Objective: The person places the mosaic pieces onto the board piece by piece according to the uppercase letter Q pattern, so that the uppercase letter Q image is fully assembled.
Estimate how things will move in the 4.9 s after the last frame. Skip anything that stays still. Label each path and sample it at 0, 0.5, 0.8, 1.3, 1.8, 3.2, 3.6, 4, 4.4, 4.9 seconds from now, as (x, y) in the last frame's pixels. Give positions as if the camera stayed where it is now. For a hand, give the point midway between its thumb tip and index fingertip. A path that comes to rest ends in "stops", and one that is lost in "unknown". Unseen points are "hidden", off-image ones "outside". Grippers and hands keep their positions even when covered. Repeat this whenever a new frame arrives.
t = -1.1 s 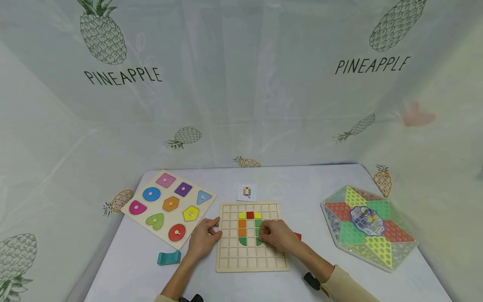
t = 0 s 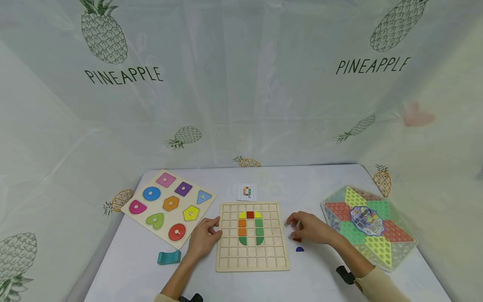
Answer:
red square mosaic tile: (297, 238) (296, 235) (295, 235) (294, 235) (293, 235) (260, 231) (251, 239) stops
right hand: (291, 233) (299, 239) (298, 239) (296, 239) (295, 239) (261, 232) (251, 240) (251, 243) (251, 242) (276, 237)

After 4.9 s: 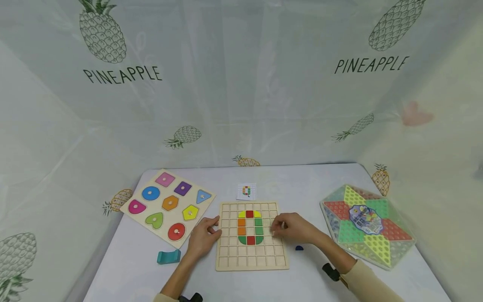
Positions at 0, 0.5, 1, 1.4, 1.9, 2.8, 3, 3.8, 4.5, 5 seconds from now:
blue semicircle mosaic tile: (299, 247) (298, 249) (295, 241) (293, 240) (291, 240) (287, 240) (285, 237) (261, 247) stops
right hand: (276, 236) (300, 250) (298, 246) (298, 245) (294, 245) (292, 244) (287, 242) (263, 252) (261, 258) (259, 254)

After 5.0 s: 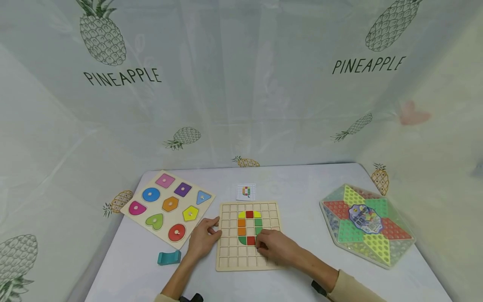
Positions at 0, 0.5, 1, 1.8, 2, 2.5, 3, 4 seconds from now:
right hand: (259, 254) (260, 257) (260, 255) (266, 246) (265, 255) stops

